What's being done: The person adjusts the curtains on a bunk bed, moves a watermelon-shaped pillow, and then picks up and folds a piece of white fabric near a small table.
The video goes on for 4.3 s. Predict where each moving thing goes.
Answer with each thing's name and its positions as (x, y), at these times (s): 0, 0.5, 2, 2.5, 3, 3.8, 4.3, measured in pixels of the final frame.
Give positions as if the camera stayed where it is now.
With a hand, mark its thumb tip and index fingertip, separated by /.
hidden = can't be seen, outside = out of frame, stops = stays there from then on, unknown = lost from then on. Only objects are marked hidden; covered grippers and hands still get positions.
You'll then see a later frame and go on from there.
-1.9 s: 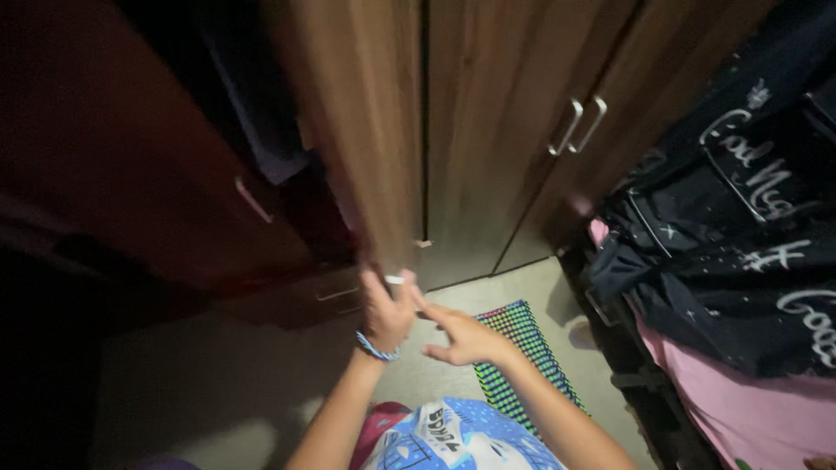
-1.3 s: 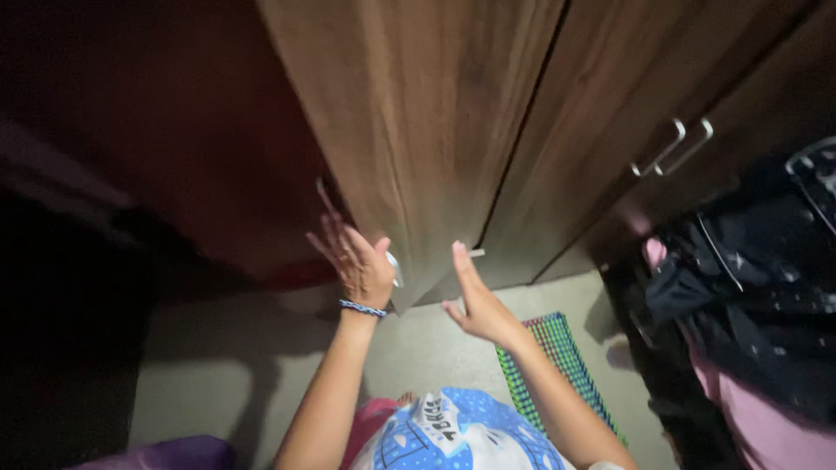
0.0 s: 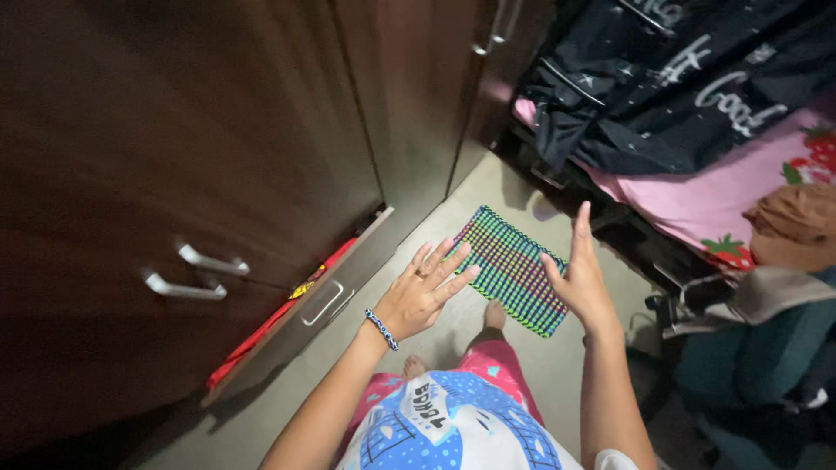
black Good Night curtain with white rings: (679, 78) (679, 78) (679, 78) (679, 78) (679, 78) outside outside
left hand: (438, 290)/(476, 267) (491, 297)/(533, 273) (451, 270)/(483, 243) (508, 298)/(545, 262) (510, 280)/(525, 248) (585, 143)/(606, 120) (611, 127)/(632, 107)
right hand: (541, 257)/(588, 203) (593, 283)/(635, 233) (569, 305)/(573, 267) (573, 303)/(608, 255) (618, 344)/(637, 311) outside outside

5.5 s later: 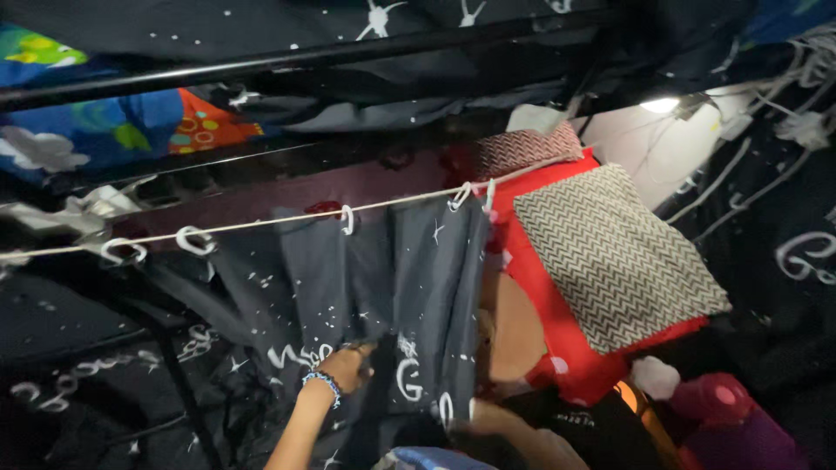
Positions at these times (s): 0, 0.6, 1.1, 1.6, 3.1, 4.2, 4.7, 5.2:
black Good Night curtain with white rings: (287, 346) (343, 312) (357, 292) (399, 276) (338, 323) (331, 327) stops
left hand: (369, 373)/(373, 341) (366, 369)/(373, 342) (376, 338)/(377, 315) (373, 328)/(373, 308) (304, 414)/(295, 410) outside (284, 425)/(284, 393) (143, 430)/(106, 392)
right hand: (443, 427)/(437, 417) (588, 354)/(594, 351) (572, 223)/(579, 204) (711, 146)/(714, 149) (379, 452)/(372, 434) (442, 447)/(447, 428) (406, 380)/(411, 350) (228, 412)/(182, 364)

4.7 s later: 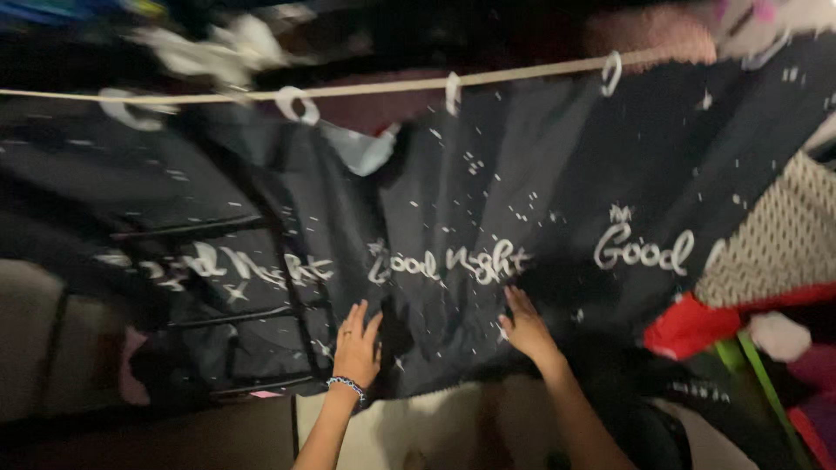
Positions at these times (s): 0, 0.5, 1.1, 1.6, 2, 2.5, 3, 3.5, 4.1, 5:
left hand: (377, 346)/(379, 314) (313, 321)/(287, 268) (126, 185)/(68, 110) outside outside outside outside outside outside outside
right hand: (500, 315)/(507, 286) (419, 310)/(395, 239) outside outside outside outside outside outside outside outside

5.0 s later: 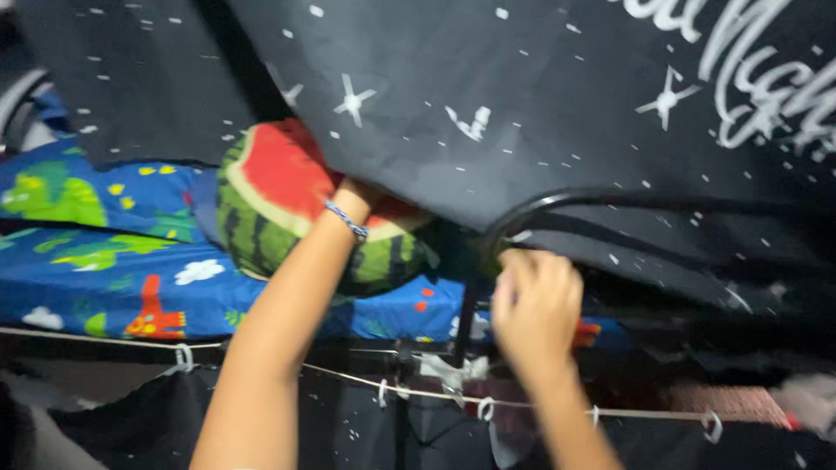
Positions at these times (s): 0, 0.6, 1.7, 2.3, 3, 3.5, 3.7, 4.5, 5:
large black starry Good Night curtain: (575, 111) (474, 126) (414, 212) (400, 231) (524, 211) (586, 221) (596, 221) (638, 217) (631, 210)
watermelon-shaped pillow: (313, 209) (375, 213) hidden hidden hidden hidden hidden hidden hidden
left hand: (407, 149)/(408, 135) (353, 143)/(355, 128) (84, 352)/(121, 287) (232, 371)/(216, 355) (465, 337)/(443, 316) (437, 327)/(418, 335) (426, 318)/(425, 309) (654, 384)/(652, 331) (669, 368)/(641, 321)
right hand: (499, 285)/(503, 271) (371, 246)/(388, 222) (439, 332)/(418, 331) (388, 393)/(371, 383) (594, 350)/(607, 323) (596, 329)/(599, 315) (594, 313)/(608, 326) (704, 358)/(716, 332) (684, 334)/(694, 314)

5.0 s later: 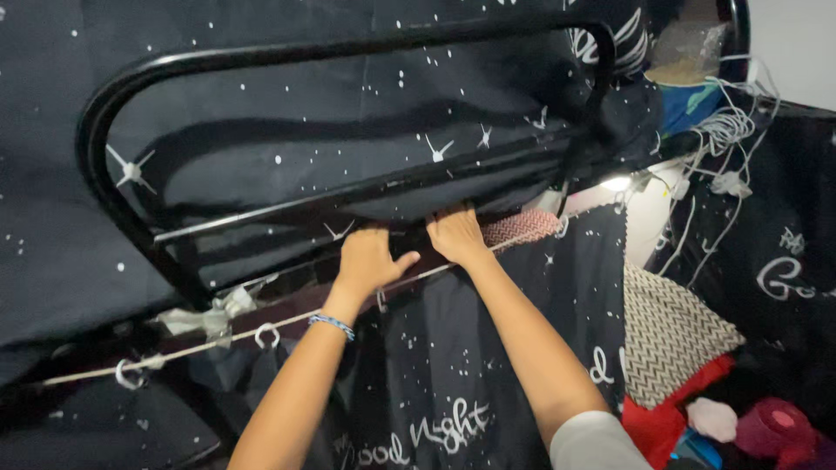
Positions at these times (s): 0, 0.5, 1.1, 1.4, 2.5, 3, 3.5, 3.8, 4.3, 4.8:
large black starry Good Night curtain: (340, 117) (318, 142) (318, 142) (318, 142) hidden hidden hidden hidden hidden hidden
bundle of white fabric: (712, 419) (712, 419) (712, 419) (712, 419) (712, 419) (712, 419) (712, 419) (712, 419) (712, 419) (740, 418)
left hand: (416, 257)/(388, 225) (421, 433)/(423, 396) outside outside outside outside outside outside (799, 423)/(787, 390) (807, 429)/(785, 381)
right hand: (428, 222)/(432, 202) (466, 392)/(461, 353) outside/(495, 465) outside outside outside outside outside outside outside

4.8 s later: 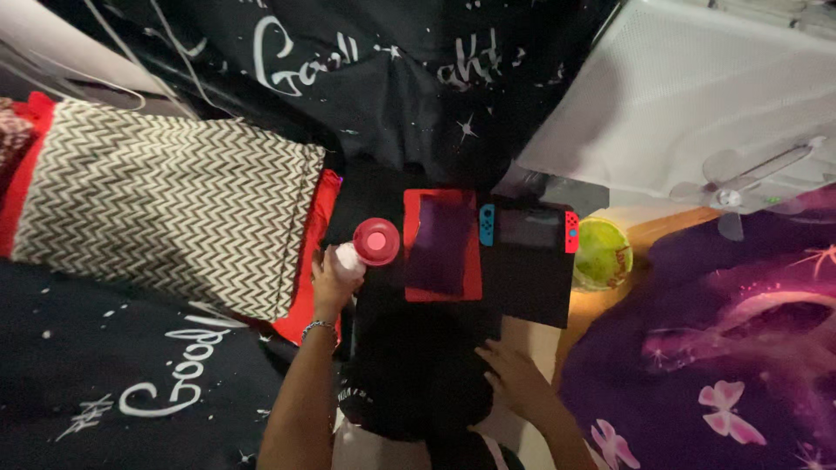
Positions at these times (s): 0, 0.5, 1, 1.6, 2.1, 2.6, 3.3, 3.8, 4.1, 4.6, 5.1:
bundle of white fabric: (346, 261) (393, 328) (505, 333) (500, 339) (482, 319) (449, 315) (469, 325) (470, 315) (476, 304) (383, 313) (388, 320)
pink lidded tumbler: (376, 242) (376, 242) (372, 227) (364, 204) stops
purple printed pouch: (440, 244) (440, 244) (440, 244) (440, 244) (440, 244) (440, 244) (405, 229) (425, 242) (428, 238) (433, 245) (433, 245)
flat red tablet case: (441, 245) (441, 245) (441, 245) (441, 245) (441, 245) (421, 243) (429, 229) stops
Nintendo Switch console: (529, 228) (529, 228) (529, 228) (529, 228) (529, 228) (529, 228) (529, 228) (529, 228) (529, 228) (529, 228) (516, 248)
left hand: (361, 280)/(327, 245) (401, 328)/(377, 308) (403, 256)/(399, 210) (376, 222)/(359, 178) (395, 244)/(396, 225) (402, 287)/(381, 271) (395, 237)/(392, 243) (442, 273)/(443, 268) (443, 282)/(435, 253) (377, 271)/(381, 267) (402, 270)/(380, 255)
right hand: (489, 375)/(479, 347) (468, 340)/(462, 319) (510, 330)/(524, 306) (501, 336)/(522, 311) (492, 314)/(495, 299) (457, 306)/(458, 288) (481, 318)/(474, 300) (481, 309)/(472, 291) (481, 292)/(489, 284) (516, 255)/(513, 215) (506, 261)/(493, 209)

